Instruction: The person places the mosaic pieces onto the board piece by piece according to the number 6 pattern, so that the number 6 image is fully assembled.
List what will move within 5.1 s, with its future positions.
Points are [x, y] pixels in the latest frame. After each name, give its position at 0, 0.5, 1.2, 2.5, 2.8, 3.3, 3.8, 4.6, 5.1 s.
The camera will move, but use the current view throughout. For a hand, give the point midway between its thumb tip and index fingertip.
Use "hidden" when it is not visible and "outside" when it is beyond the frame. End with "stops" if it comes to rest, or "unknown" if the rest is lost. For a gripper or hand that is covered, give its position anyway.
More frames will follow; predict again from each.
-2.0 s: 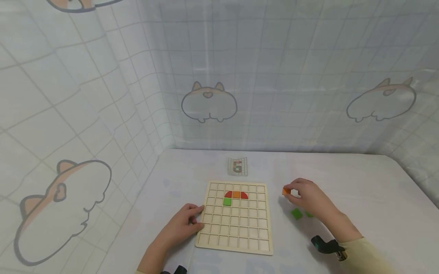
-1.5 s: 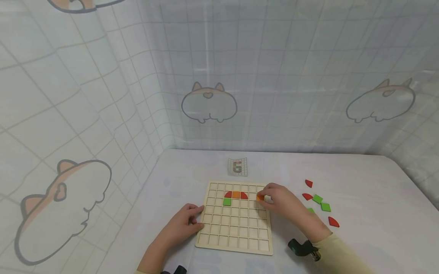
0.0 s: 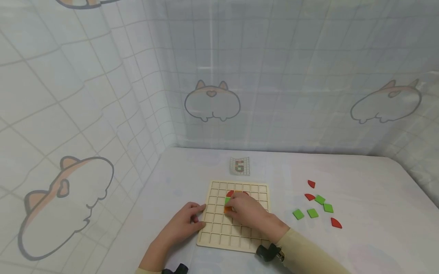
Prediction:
green square tile: [298, 214] [298, 214] [298, 214] [298, 214] [300, 214] [299, 215] [296, 215] [273, 211] [253, 208]
right hand: [220, 215] [220, 214] [239, 208] [284, 213] [291, 218] [292, 220] [290, 220] [266, 216] [246, 213]

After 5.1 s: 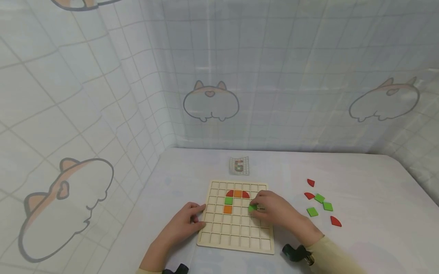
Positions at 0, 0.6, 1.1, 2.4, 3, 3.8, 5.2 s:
green square tile: [252, 208] [240, 209] stops
right hand: [246, 212] [233, 213] [229, 214] [246, 211] [279, 212] [315, 216] [322, 223]

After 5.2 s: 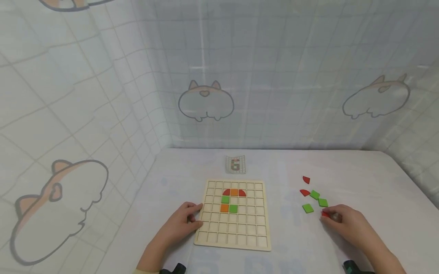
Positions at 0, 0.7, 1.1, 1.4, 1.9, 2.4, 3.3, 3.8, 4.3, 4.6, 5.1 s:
red quarter-circle tile: [326, 215] [294, 207] [273, 205] [261, 205] [246, 207] [242, 208] stops
right hand: [317, 220] [285, 212] [264, 209] [251, 209] [236, 211] [232, 212] [240, 213] [261, 214] [281, 211] [292, 210] [300, 212]

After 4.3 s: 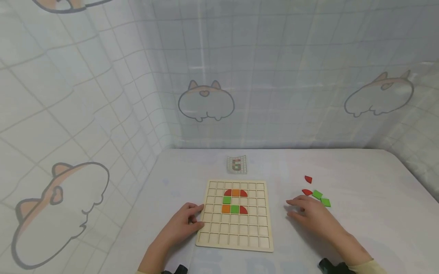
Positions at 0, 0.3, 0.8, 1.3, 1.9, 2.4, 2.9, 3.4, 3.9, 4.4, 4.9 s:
green square tile: [310, 208] [310, 208] [310, 208] [310, 211] [296, 210] [277, 211] [260, 216] [247, 218] [243, 219] stops
right hand: [283, 211] [294, 210] [302, 211] [303, 214] [292, 214] [272, 217] [254, 220] [240, 223] [236, 225] [235, 225] [245, 219]

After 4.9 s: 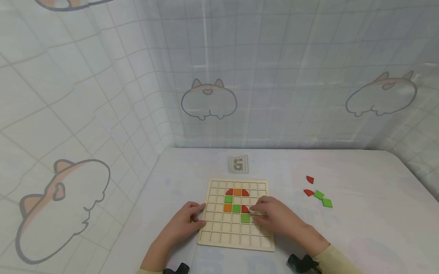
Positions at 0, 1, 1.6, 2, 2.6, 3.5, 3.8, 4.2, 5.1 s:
red quarter-circle tile: [309, 193] [309, 193] [309, 193] [309, 193] [304, 194] [299, 208] [300, 210] [299, 211] [297, 213]
right hand: [246, 218] [279, 206] [293, 197] [303, 191] [298, 199] [293, 209] [296, 212] [292, 218] [291, 219]

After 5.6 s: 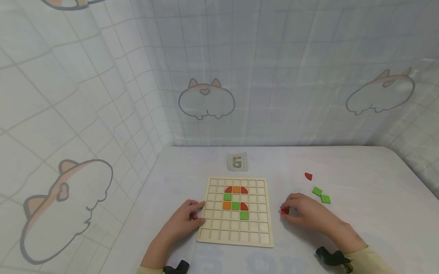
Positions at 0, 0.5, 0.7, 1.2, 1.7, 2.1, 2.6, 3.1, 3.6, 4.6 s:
red quarter-circle tile: [284, 212] [268, 217] [262, 219] [248, 221] [244, 224] stops
right hand: [278, 217] [261, 223] [255, 225] [241, 229] [235, 231] [234, 231] [235, 229] [253, 214] [275, 209] [308, 202]

